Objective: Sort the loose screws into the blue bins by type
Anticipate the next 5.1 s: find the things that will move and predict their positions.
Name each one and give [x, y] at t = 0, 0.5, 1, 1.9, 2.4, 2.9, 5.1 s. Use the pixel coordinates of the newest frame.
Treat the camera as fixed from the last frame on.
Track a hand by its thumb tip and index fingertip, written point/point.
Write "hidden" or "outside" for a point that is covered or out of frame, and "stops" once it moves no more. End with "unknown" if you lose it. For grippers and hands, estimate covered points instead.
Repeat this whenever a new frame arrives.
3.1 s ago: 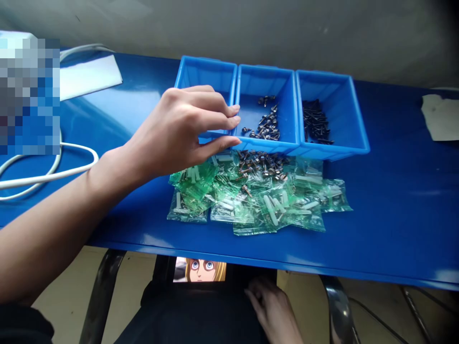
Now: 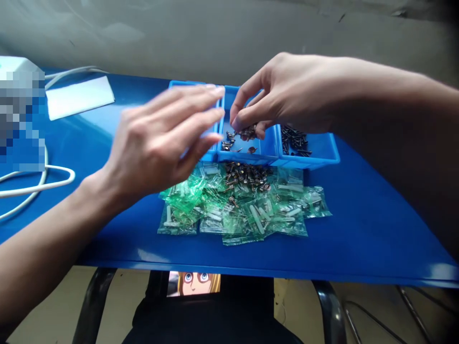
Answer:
left hand: [214, 146]/[222, 121] [205, 139]/[214, 127] [206, 141]/[213, 132] [210, 144]/[211, 137] [210, 144]/[211, 138] [217, 159]/[226, 144] [221, 157]/[229, 146]

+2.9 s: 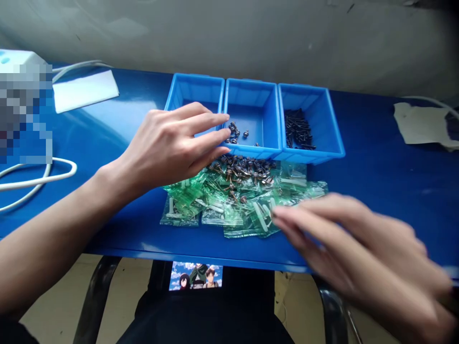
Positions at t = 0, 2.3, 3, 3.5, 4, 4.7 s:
left hand: [220, 152]/[230, 136] [224, 149]/[233, 138] [225, 148]/[232, 141] [229, 149]/[233, 140] [235, 147]/[227, 120] [228, 143]/[223, 120]
right hand: [290, 228]/[273, 217] [229, 149]/[267, 174] [237, 177]/[244, 182] [214, 156]/[248, 143] [207, 124]/[238, 153] [205, 152]/[228, 157]

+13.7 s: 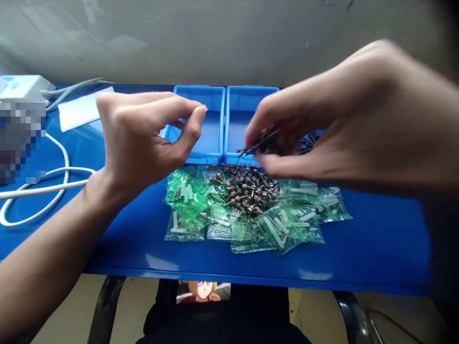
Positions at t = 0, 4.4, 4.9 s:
left hand: [202, 114]/[203, 124] [227, 157]/[232, 145] [227, 157]/[236, 146]

